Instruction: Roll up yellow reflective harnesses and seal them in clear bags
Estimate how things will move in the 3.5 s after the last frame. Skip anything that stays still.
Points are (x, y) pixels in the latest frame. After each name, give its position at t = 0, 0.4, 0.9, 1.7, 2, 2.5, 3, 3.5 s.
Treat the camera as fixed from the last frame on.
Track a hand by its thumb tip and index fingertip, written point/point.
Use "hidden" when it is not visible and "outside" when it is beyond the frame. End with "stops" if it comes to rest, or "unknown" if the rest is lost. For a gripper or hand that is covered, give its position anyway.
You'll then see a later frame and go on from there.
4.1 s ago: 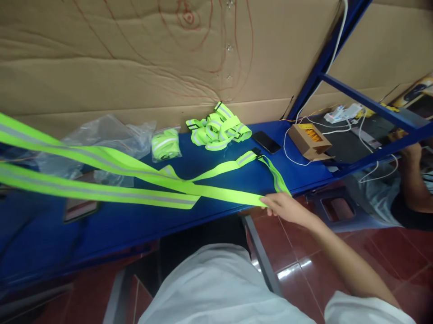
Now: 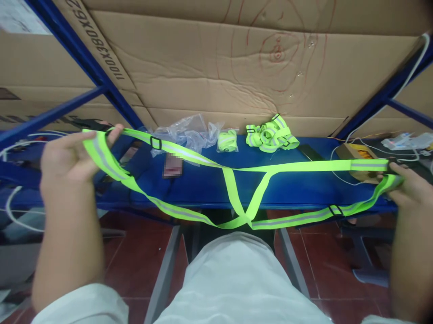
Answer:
yellow reflective harness: (242, 202) (243, 201) (261, 190) (253, 163) (249, 157) (247, 154) (245, 145) (252, 144)
left hand: (101, 138)/(93, 128) (109, 137)/(110, 131) (122, 123)/(117, 120) (244, 105)/(242, 75) (249, 110)/(252, 81) (247, 116)/(252, 89) (249, 110)/(247, 86) (260, 111)/(263, 100)

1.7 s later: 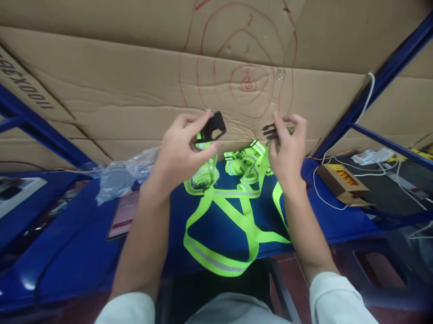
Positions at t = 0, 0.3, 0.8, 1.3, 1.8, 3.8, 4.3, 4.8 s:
yellow reflective harness: (233, 214) (227, 211) (225, 204) (221, 191) (231, 188) (227, 192) (235, 199) (241, 204)
left hand: (215, 143)/(209, 109) (222, 149)/(222, 116) (221, 154)/(223, 124) (222, 149)/(217, 122) (236, 151)/(238, 135) (237, 162)/(237, 144) (250, 172)/(253, 164) (253, 177)/(259, 166)
right hand: (278, 140)/(271, 114) (238, 143)/(230, 116) (246, 139)/(236, 110) (217, 157)/(223, 122) (235, 131)/(238, 132) (223, 149)/(229, 115) (238, 135)/(256, 153) (246, 136)/(251, 136)

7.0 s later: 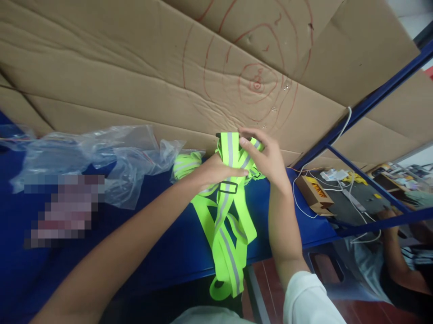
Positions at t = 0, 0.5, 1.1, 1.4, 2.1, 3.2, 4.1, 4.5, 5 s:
yellow reflective harness: (227, 200) (219, 201) (215, 204) (219, 195) (223, 198) (230, 191) (228, 188) (219, 189) (223, 180)
left hand: (251, 174)/(248, 157) (246, 184)/(249, 172) (237, 182)/(236, 181) (245, 171)/(244, 168) (241, 168)/(240, 172) (257, 186)/(257, 187) (249, 187)/(250, 183) (243, 182)/(242, 188) (244, 178)/(247, 176)
right hand: (238, 139)/(239, 140) (238, 139)/(238, 145) (217, 164)/(216, 156) (236, 138)/(238, 149) (256, 127)/(254, 137) (255, 131)/(249, 132) (242, 139)/(241, 139) (238, 136)/(231, 139) (226, 152)/(235, 131)

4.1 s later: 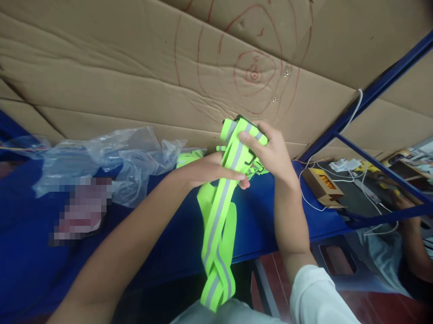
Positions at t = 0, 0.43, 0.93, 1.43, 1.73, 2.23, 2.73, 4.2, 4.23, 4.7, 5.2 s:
yellow reflective harness: (227, 184) (218, 185) (221, 176) (226, 168) (226, 170) (226, 178) (217, 190) hidden hidden (250, 148) (256, 146)
left hand: (249, 183)/(251, 178) (241, 178)/(242, 183) (243, 174)/(246, 171) (241, 187)/(253, 174) (246, 149)/(256, 169) (246, 173)/(247, 183) (228, 180)/(224, 185) (233, 146)/(235, 147) (234, 144)/(235, 147) (234, 167)/(233, 156) (242, 161)/(239, 150)
right hand: (238, 133)/(238, 133) (234, 131)/(228, 134) (223, 148)/(232, 125) (250, 136)/(232, 130) (240, 146)/(237, 122) (230, 172)/(226, 133) (222, 176)/(213, 142) unknown

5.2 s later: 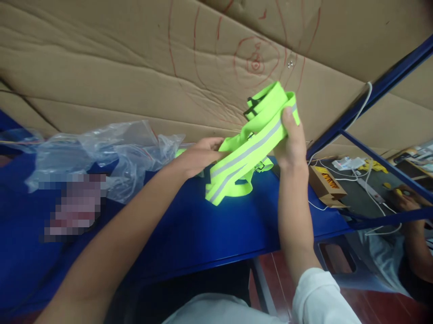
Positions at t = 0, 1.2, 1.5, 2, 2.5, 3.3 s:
yellow reflective harness: (256, 142) (244, 142) (235, 148) (236, 150) (223, 158) (233, 152)
right hand: (284, 105)/(274, 101) (256, 124)/(260, 109) (245, 121)/(249, 108) (247, 120)/(246, 119) (236, 124)/(233, 128) (231, 127)/(240, 116)

